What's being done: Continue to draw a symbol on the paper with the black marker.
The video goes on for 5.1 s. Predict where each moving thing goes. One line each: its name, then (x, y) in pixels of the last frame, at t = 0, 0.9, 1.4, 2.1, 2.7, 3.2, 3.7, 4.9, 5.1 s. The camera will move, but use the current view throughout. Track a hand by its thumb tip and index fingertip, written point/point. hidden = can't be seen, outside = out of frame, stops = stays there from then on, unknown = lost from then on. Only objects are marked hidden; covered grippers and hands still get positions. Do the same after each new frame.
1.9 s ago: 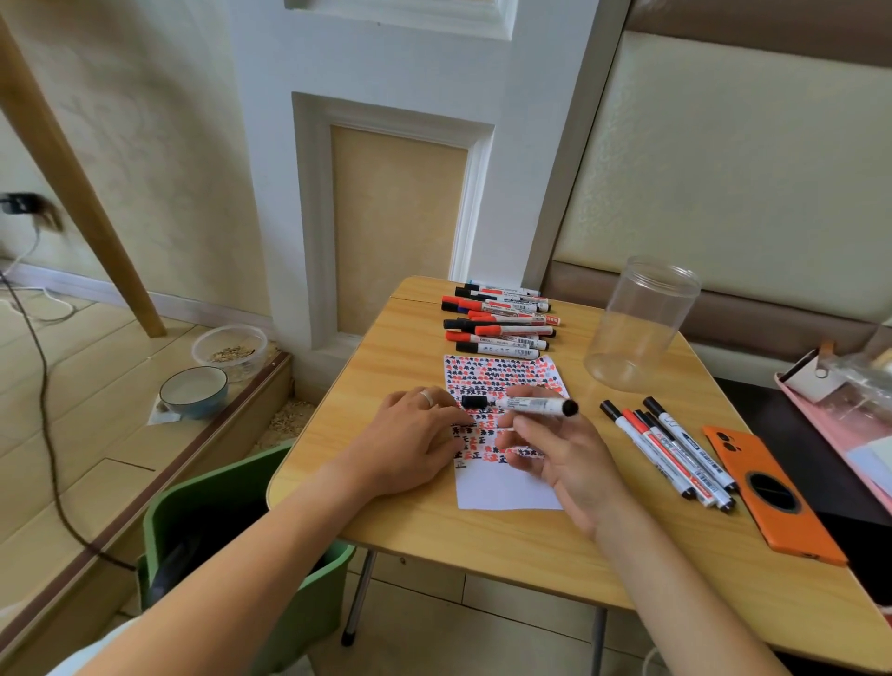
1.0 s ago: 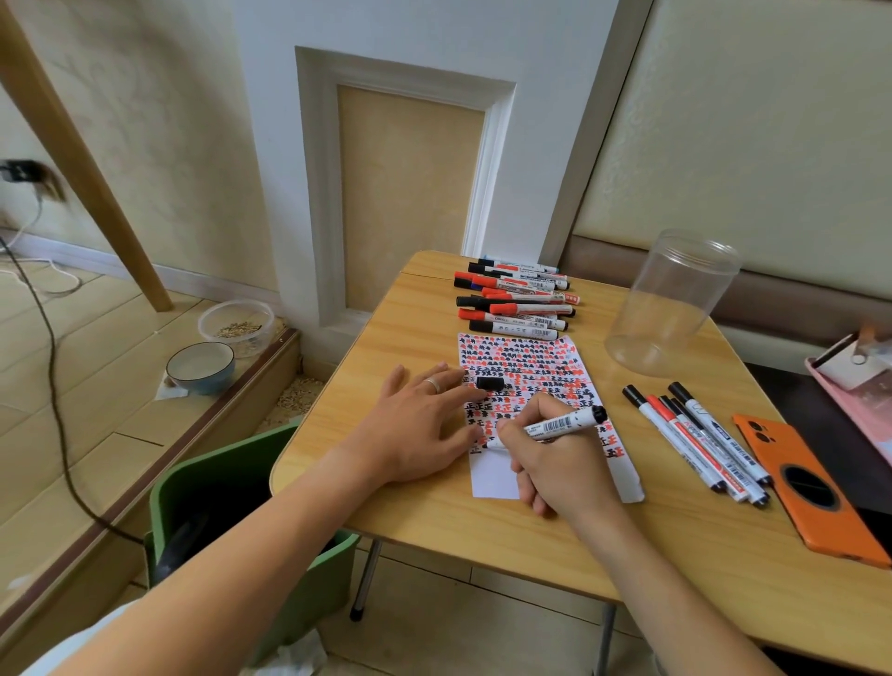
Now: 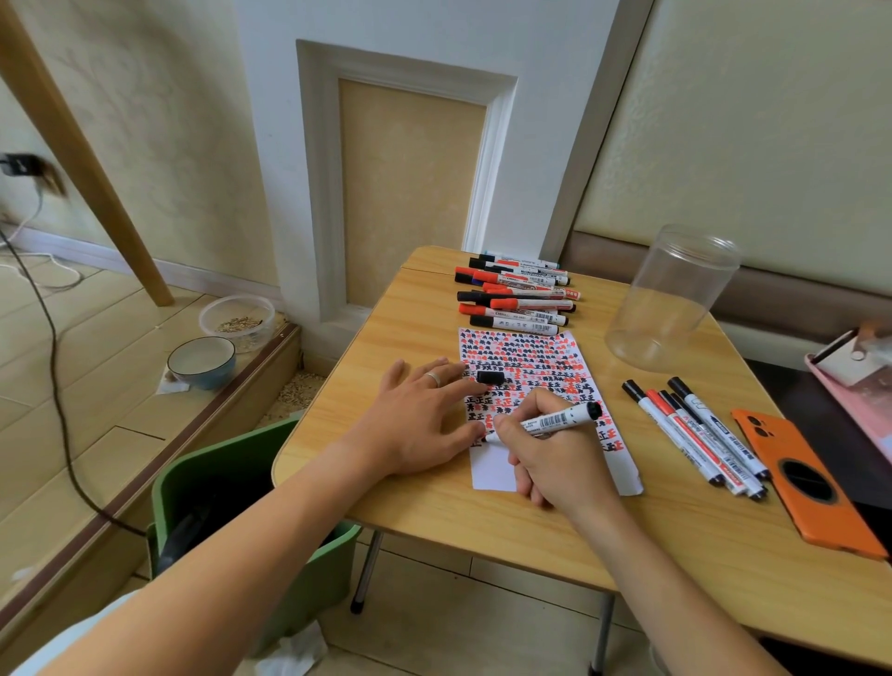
black marker with barcode label: (546, 422) (551, 422) (547, 424) (562, 418) (572, 413) (577, 412) (531, 396) (539, 413) (610, 411)
black marker cap: (489, 378) (489, 378) (489, 378) (489, 378) (489, 385) (506, 408) (467, 391) (492, 385) (581, 381)
left hand: (486, 419)/(487, 380) (483, 420)/(486, 380) (485, 420)/(486, 381) (485, 416)/(485, 381) (484, 383)/(500, 371) (491, 407)/(510, 401) (492, 392)/(489, 386) (507, 396)/(491, 352) (482, 402)/(483, 365)
right hand: (499, 413)/(513, 433) (503, 413)/(516, 433) (500, 416)/(513, 434) (514, 414)/(524, 430) (522, 400)/(528, 416) (523, 393)/(529, 410) (558, 378)/(549, 391) (548, 417)/(550, 416) (616, 418)/(630, 423)

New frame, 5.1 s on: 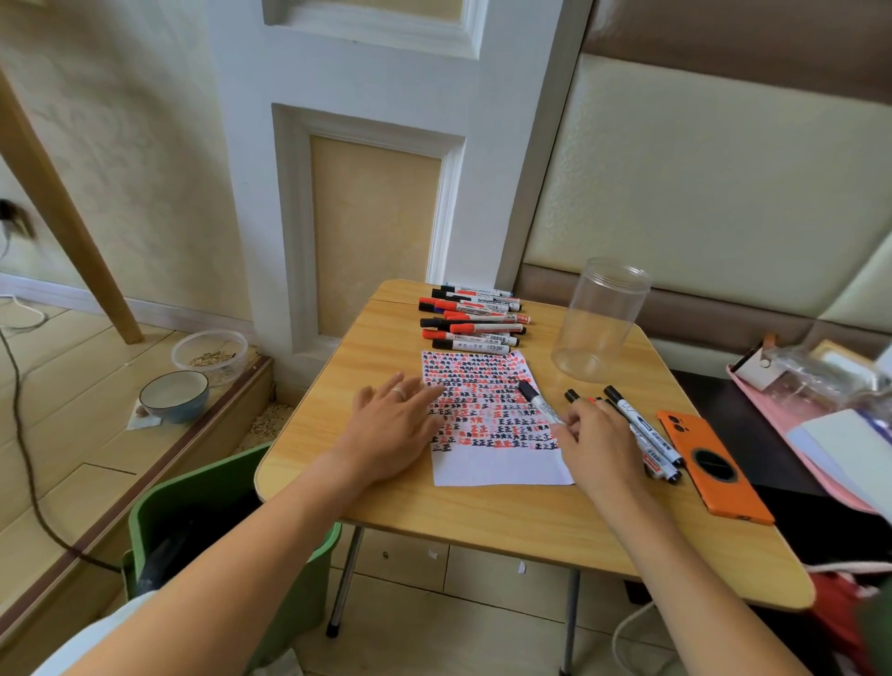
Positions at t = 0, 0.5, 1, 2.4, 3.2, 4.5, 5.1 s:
black marker with barcode label: (549, 414) (589, 423) (598, 435) stops
black marker cap: (527, 390) (564, 401) stops
black marker with white barrel: (479, 347) (479, 347) (479, 347) (470, 391) (488, 415) (498, 418) (506, 413)
black marker cap: (442, 344) (442, 344) (442, 344) (449, 388) (443, 400) (445, 398) (444, 376)
left hand: (442, 411)/(443, 380) (441, 417)/(442, 389) (431, 392)/(433, 372) (450, 379)/(451, 393) (452, 401)/(451, 404) (434, 422)/(450, 400) (442, 423)/(449, 403)
right hand: (557, 421)/(569, 424) (600, 431)/(611, 420) (502, 430)/(500, 432) (473, 397)/(468, 384) (470, 418)/(495, 422) (500, 403)/(484, 392) (469, 416)/(477, 422)

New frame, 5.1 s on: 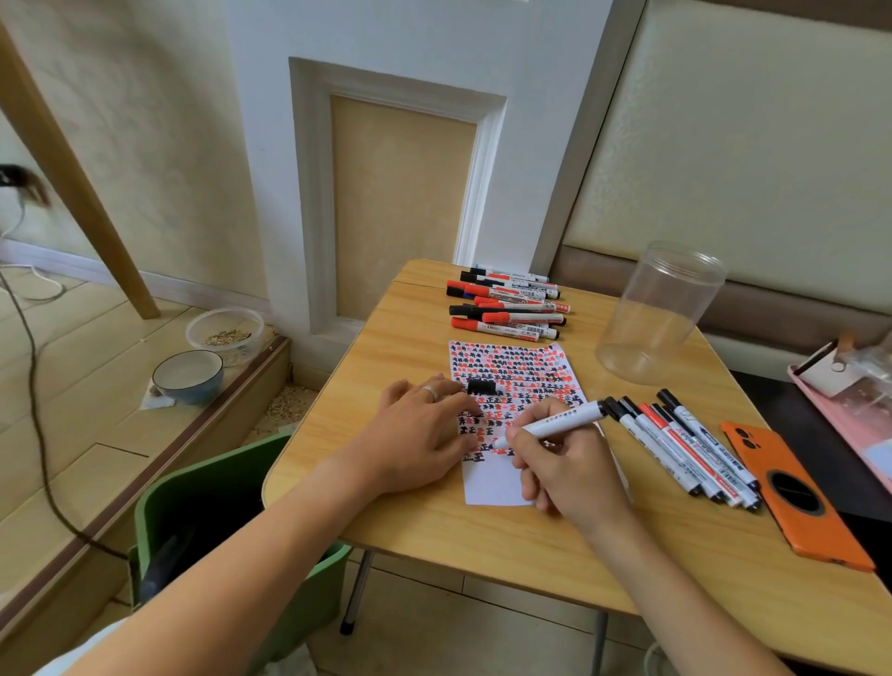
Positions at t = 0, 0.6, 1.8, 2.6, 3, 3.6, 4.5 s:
black marker with white barrel: (553, 424) (545, 428) (547, 429) (550, 427) (550, 426) (574, 416) (571, 414)
black marker cap: (481, 386) (481, 386) (481, 386) (481, 386) (481, 386) (488, 397) (503, 425)
left hand: (476, 430)/(483, 406) (478, 431)/(483, 406) (478, 432)/(483, 405) (478, 431)/(483, 406) (474, 392)/(464, 380) (484, 397)/(491, 387) (507, 430)/(509, 419)
right hand: (509, 426)/(519, 434) (503, 431)/(515, 443) (505, 434)/(516, 444) (509, 433)/(518, 447) (510, 430)/(519, 446) (533, 412)/(534, 419) (522, 414)/(528, 420)

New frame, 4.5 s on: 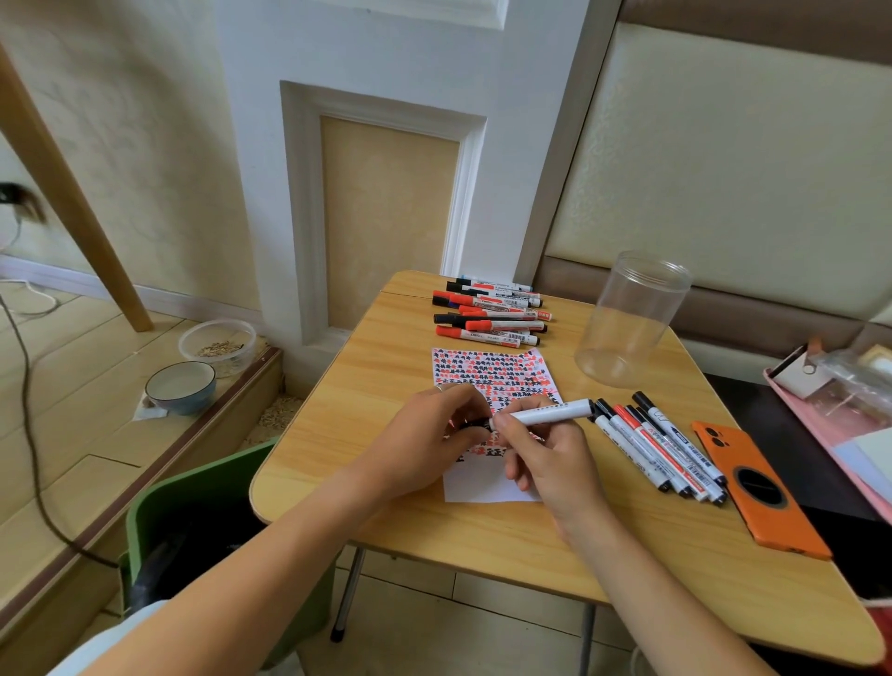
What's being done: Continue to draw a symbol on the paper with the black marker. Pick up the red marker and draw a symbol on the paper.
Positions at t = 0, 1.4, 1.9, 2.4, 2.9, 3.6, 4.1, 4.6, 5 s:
black marker with white barrel: (544, 414) (493, 425) (474, 424) (410, 396) (216, 471) hidden hidden hidden hidden
black marker cap: (477, 424) (443, 424) (427, 423) hidden hidden hidden hidden hidden hidden
red marker: (511, 325) (511, 325) (511, 325) (511, 325) (511, 325) (511, 325) (511, 325) (511, 325) (508, 355)
left hand: (485, 431)/(486, 420) (486, 430)/(477, 431) (465, 424)/(467, 404) (401, 403)/(406, 384) (201, 488)/(187, 494) (331, 366)/(340, 353) (455, 397)/(458, 373) stops
right hand: (498, 415)/(503, 419) (494, 416)/(503, 426) (487, 419)/(491, 421) (463, 422)/(456, 394) (453, 425)/(448, 400) (456, 426)/(449, 400) (505, 407)/(497, 406) (491, 328)/(483, 314) (480, 325)/(474, 312)

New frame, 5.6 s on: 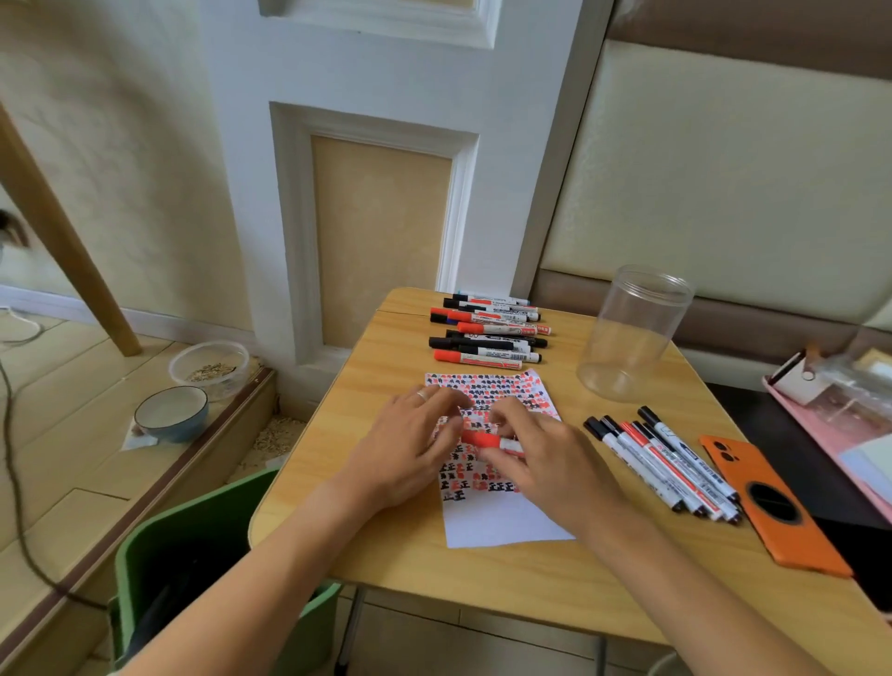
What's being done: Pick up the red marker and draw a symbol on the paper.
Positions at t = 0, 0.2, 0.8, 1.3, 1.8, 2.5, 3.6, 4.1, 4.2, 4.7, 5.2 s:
red marker: (507, 445) (512, 459) (494, 453) (520, 461) (523, 458) (526, 455) (535, 469) stops
red marker cap: (479, 438) (492, 458) (485, 452) (464, 430) (465, 417) (454, 399) stops
left hand: (463, 415)/(468, 411) (494, 449)/(483, 461) (487, 436)/(473, 455) (476, 431)/(472, 427) (475, 419)/(468, 404) (454, 454)/(439, 406) (468, 470)/(443, 407) stops
right hand: (480, 456)/(492, 425) (489, 469)/(506, 450) (485, 460)/(490, 455) (500, 460)/(517, 454) (515, 458)/(518, 448) (530, 435)/(518, 430) (491, 470)/(502, 484) stops

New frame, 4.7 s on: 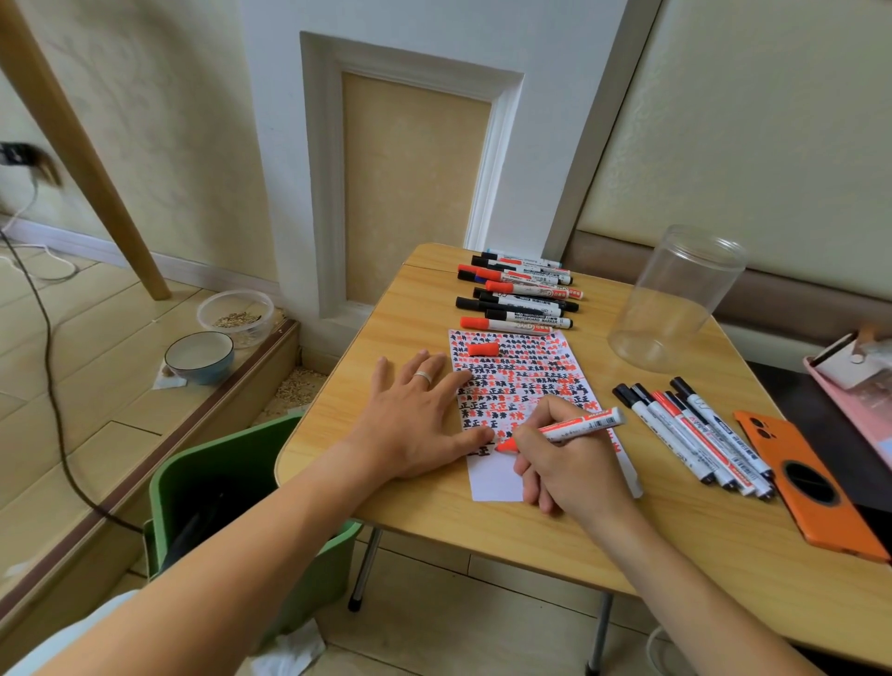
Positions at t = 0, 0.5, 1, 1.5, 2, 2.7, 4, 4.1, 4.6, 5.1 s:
red marker: (563, 431) (561, 431) (558, 431) (563, 426) (572, 394) (592, 393) (537, 389) (538, 389) (454, 359) (233, 431)
red marker cap: (484, 350) (484, 350) (484, 350) (484, 350) (481, 348) (528, 375) (498, 389) (498, 391) (413, 375) (172, 490)
left hand: (492, 427)/(470, 365) (490, 427)/(469, 365) (491, 426)/(469, 366) (493, 426)/(469, 365) (475, 362)/(461, 333) (516, 378)/(530, 369) (523, 391)/(523, 387) (525, 392)/(526, 387) (441, 366)/(443, 354) (227, 439)/(213, 441)
right hand: (518, 429)/(530, 444) (515, 427)/(526, 442) (512, 431)/(524, 445) (518, 428)/(528, 443) (533, 387)/(535, 381) (556, 380)/(556, 385) (536, 383)/(546, 390) (535, 382)/(545, 390) (530, 376)/(542, 343) (490, 405)/(478, 379)

